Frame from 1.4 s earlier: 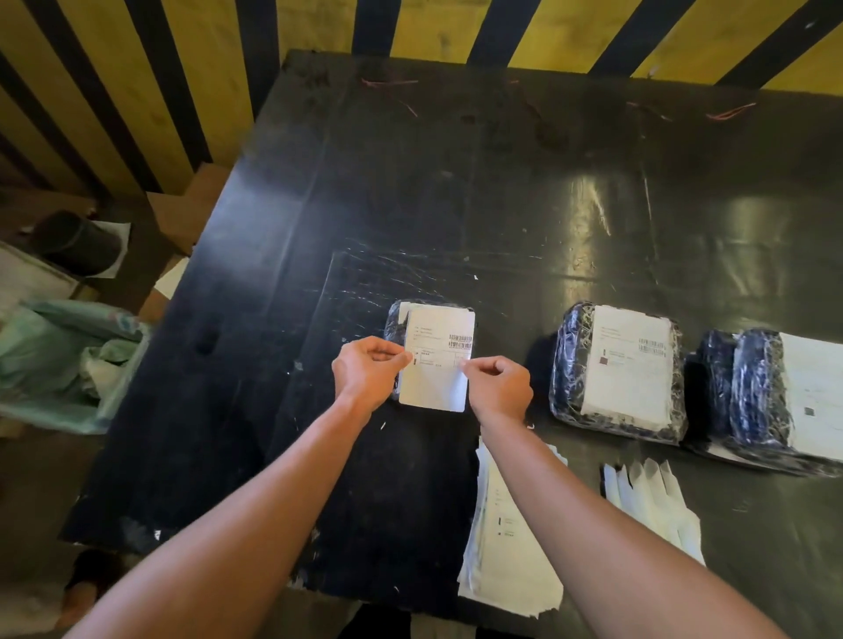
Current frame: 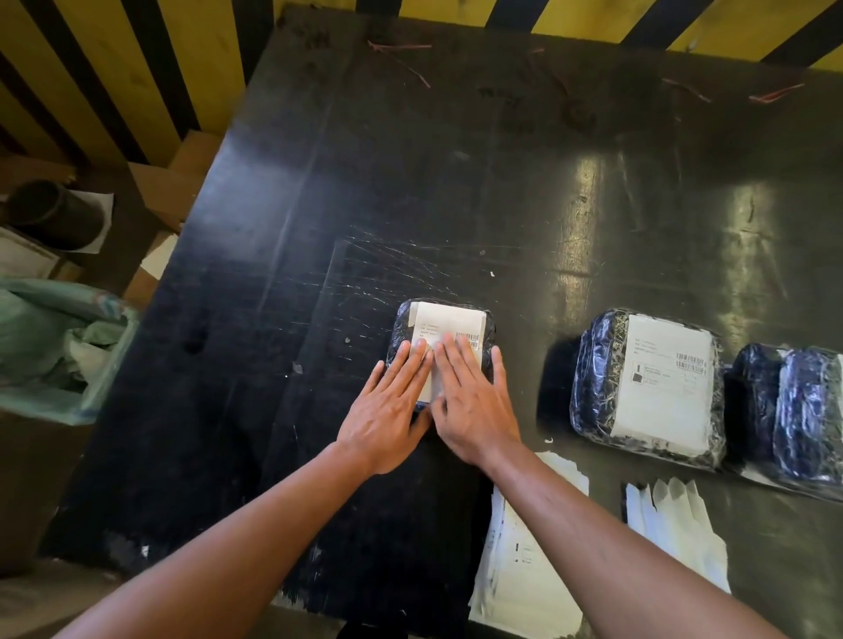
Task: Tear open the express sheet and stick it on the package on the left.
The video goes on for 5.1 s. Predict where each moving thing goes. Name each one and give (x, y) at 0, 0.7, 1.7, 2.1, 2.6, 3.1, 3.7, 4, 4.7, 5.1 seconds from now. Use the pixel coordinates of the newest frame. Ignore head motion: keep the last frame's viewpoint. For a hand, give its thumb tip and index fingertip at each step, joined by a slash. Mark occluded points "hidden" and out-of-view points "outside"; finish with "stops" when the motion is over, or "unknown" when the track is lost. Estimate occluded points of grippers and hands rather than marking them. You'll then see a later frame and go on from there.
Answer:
left hand: (432, 403)/(426, 351) (434, 405)/(426, 349) (425, 420)/(425, 351) (424, 420)/(426, 349) (439, 454)/(442, 386) (436, 435)/(443, 372) (448, 404)/(449, 347) (442, 396)/(432, 339) (451, 360)/(445, 309) (460, 343)/(461, 300)
right hand: (439, 389)/(440, 342) (452, 377)/(444, 330) (437, 435)/(431, 376) (455, 454)/(453, 394) (462, 465)/(453, 400) (460, 461)/(452, 396) stops

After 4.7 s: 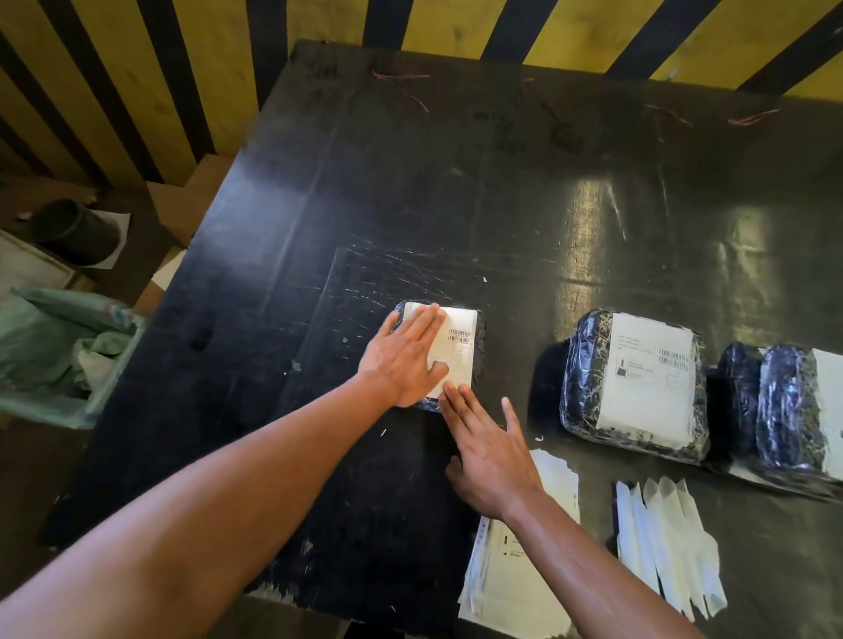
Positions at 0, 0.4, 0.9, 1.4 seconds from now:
left hand: (443, 357)/(438, 308) (452, 341)/(454, 301) (393, 365)/(382, 358) (398, 385)/(392, 375)
right hand: (452, 451)/(445, 387) (454, 451)/(445, 387) (457, 383)/(489, 361) (455, 380)/(479, 375)

